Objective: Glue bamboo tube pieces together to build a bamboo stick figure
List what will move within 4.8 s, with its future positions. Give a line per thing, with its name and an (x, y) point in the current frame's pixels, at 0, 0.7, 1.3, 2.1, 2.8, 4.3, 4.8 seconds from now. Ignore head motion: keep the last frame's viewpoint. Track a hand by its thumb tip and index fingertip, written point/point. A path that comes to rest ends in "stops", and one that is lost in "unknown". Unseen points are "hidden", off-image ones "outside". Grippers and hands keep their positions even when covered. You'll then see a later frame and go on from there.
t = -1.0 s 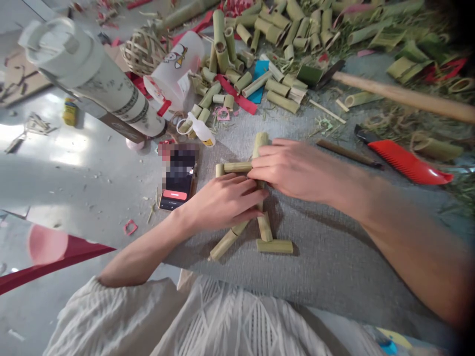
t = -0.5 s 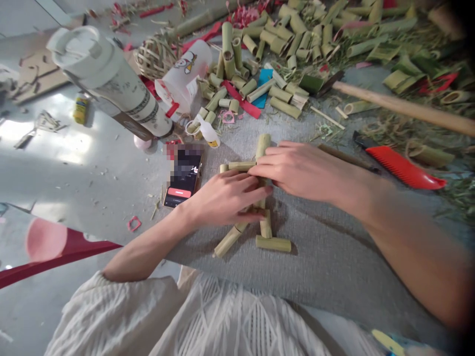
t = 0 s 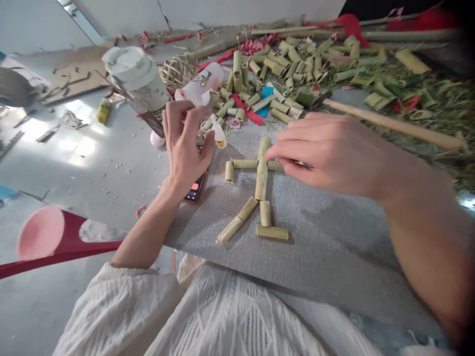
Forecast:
white glue bottle with yellow label: (219, 134) (219, 134) (223, 136) (273, 137) (270, 144) (276, 138) (263, 142)
clear glue cap with white ring: (208, 123) (207, 125) (206, 128) (227, 120) (232, 133) (204, 127) (204, 134)
left hand: (211, 128)/(209, 117) (220, 136)/(219, 115) (218, 127)/(212, 123) (246, 130)/(263, 109) (233, 133)/(220, 151) (191, 118)/(214, 141) (205, 132)/(198, 125)
right hand: (280, 154)/(270, 162) (298, 150)/(279, 158) (272, 160)/(261, 162) (265, 157)/(266, 143) (275, 159)/(265, 142) (267, 159)/(263, 144) (259, 165)/(257, 155)

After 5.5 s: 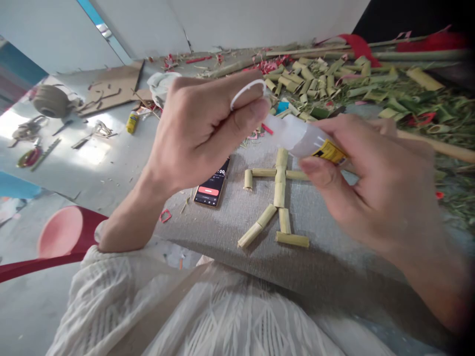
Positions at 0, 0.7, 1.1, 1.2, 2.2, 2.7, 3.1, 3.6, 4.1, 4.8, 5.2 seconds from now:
white glue bottle with yellow label: (310, 141) (278, 205) (271, 215) (269, 220) (255, 261) (252, 277) (308, 222) (333, 192) (356, 180) (332, 176) (337, 172)
clear glue cap with white ring: (249, 97) (247, 201) (245, 210) (243, 215) (222, 259) (216, 273) (205, 234) (239, 178) (253, 154) stops
short bamboo tube with slanted end: (250, 235) (250, 235) (250, 235) (250, 235) (250, 235) (250, 235) (250, 235) (250, 235) (250, 235) (250, 229) (253, 225)
left hand: (265, 99)/(241, 141) (240, 201)/(256, 205) (256, 212)/(239, 223) (250, 213)/(233, 229) (221, 257)/(217, 278) (210, 272)/(207, 293) (215, 238)/(217, 239) (253, 153)/(249, 158) (258, 132)/(255, 143) (256, 229)/(249, 230) (253, 230)/(253, 228)
right hand: (300, 161)/(301, 150) (267, 209)/(272, 201) (272, 215)/(275, 213) (270, 220)/(276, 220) (257, 259)/(269, 258) (259, 267)/(270, 270) (280, 225)/(299, 225) (302, 200)/(345, 207) (308, 194)/(366, 201) (313, 194)/(328, 169) (337, 174)/(331, 164)

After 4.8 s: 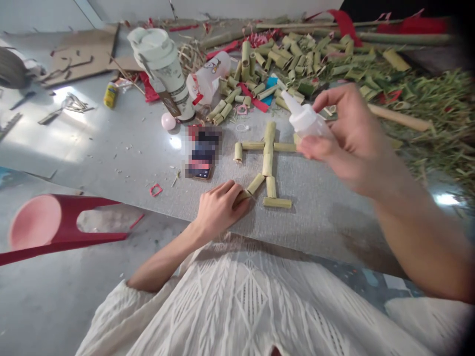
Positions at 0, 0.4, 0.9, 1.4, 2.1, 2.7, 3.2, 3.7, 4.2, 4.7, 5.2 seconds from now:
white glue bottle with yellow label: (312, 124) (316, 115) (297, 133) (284, 144) (275, 156) (285, 139) (279, 145) (277, 146) (278, 144) (279, 145) (287, 139)
short bamboo tube with slanted end: (240, 198) (243, 193) (242, 189) (243, 188) (244, 189) (245, 188) (244, 187) (244, 187) (245, 182) (249, 180) (250, 175)
short bamboo tube with slanted end: (255, 184) (255, 184) (257, 182) (256, 184) (256, 186) (258, 182) (257, 182) (257, 181) (258, 178) (262, 177) (262, 172)
left hand: (246, 197)/(239, 199) (243, 196)/(243, 195) (250, 193)/(247, 187) (251, 191)/(249, 191) (251, 190)/(250, 191) (255, 189)/(251, 191) (253, 189)/(251, 190) (251, 189)/(252, 189) (253, 188)/(253, 182) (257, 187)/(255, 177) (222, 163)/(216, 142)
right hand: (295, 141)/(310, 121) (315, 112)/(311, 112) (294, 131)/(288, 130) (278, 144)/(276, 149) (271, 157)/(269, 160) (277, 136)/(272, 145) (279, 132)/(271, 155) (276, 133)/(270, 153) (279, 132)/(269, 151) (285, 129)/(271, 151) (291, 124)/(279, 144)

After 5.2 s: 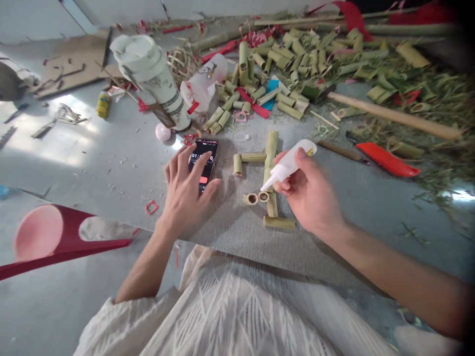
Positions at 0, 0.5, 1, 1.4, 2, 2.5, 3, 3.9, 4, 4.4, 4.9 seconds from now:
white glue bottle with yellow label: (292, 161) (295, 160) (311, 135) (309, 143) (300, 146) (297, 153) (278, 167) (276, 172) stops
left hand: (220, 180)/(214, 157) (219, 178)/(211, 156) (268, 217)/(272, 175) (269, 211)/(273, 181) (269, 209)/(274, 185) (273, 207)/(270, 193) (272, 204)/(260, 203) (271, 203)/(260, 201) stops
right hand: (296, 146)/(283, 165) (297, 145)/(288, 165) (319, 110)/(297, 142) (312, 122)/(291, 154) (302, 134)/(286, 152) (290, 147)/(281, 160) (263, 171)/(266, 178) (260, 181)/(267, 187) (259, 182)/(266, 187) (257, 184)/(262, 187) (257, 186)/(262, 185)

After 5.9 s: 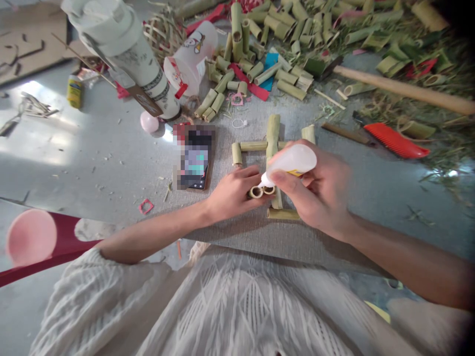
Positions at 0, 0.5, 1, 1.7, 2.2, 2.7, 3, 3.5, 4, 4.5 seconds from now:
white glue bottle with yellow label: (291, 163) (305, 161) (290, 167) (289, 170) (288, 172) (288, 175) (288, 176) (288, 176) (289, 179) (289, 181)
right hand: (263, 178)/(276, 178) (278, 172)/(278, 170) (265, 183)/(267, 173) (262, 187)/(267, 178) (262, 190)/(266, 182) (260, 192)/(266, 182) (261, 192)/(264, 183) (260, 194)/(264, 183) (260, 194)/(269, 188) (262, 198)/(270, 191)

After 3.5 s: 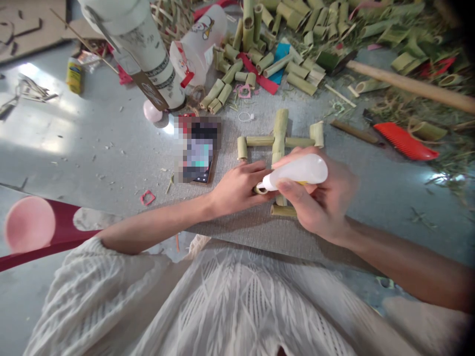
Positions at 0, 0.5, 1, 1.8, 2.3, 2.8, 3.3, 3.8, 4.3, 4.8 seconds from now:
white glue bottle with yellow label: (300, 171) (300, 174) (301, 176) (303, 178) (305, 170) (301, 171) (301, 175) (303, 178) (306, 179) (309, 177)
left hand: (277, 191)/(269, 187) (274, 190)/(272, 185) (272, 190)/(271, 186) (272, 190)/(272, 186) (275, 189)/(274, 184) (276, 190)/(274, 183) (273, 190)/(275, 183) (273, 190)/(277, 183) (273, 190)/(279, 181) (275, 190)/(281, 179)
right hand: (269, 188)/(273, 177) (268, 189)/(278, 183) (272, 192)/(279, 186) (270, 195)/(280, 187) (271, 186)/(281, 179) (266, 189)/(277, 181) (268, 196)/(278, 186) (267, 196)/(279, 190) (272, 194)/(281, 189) (274, 189)/(289, 187)

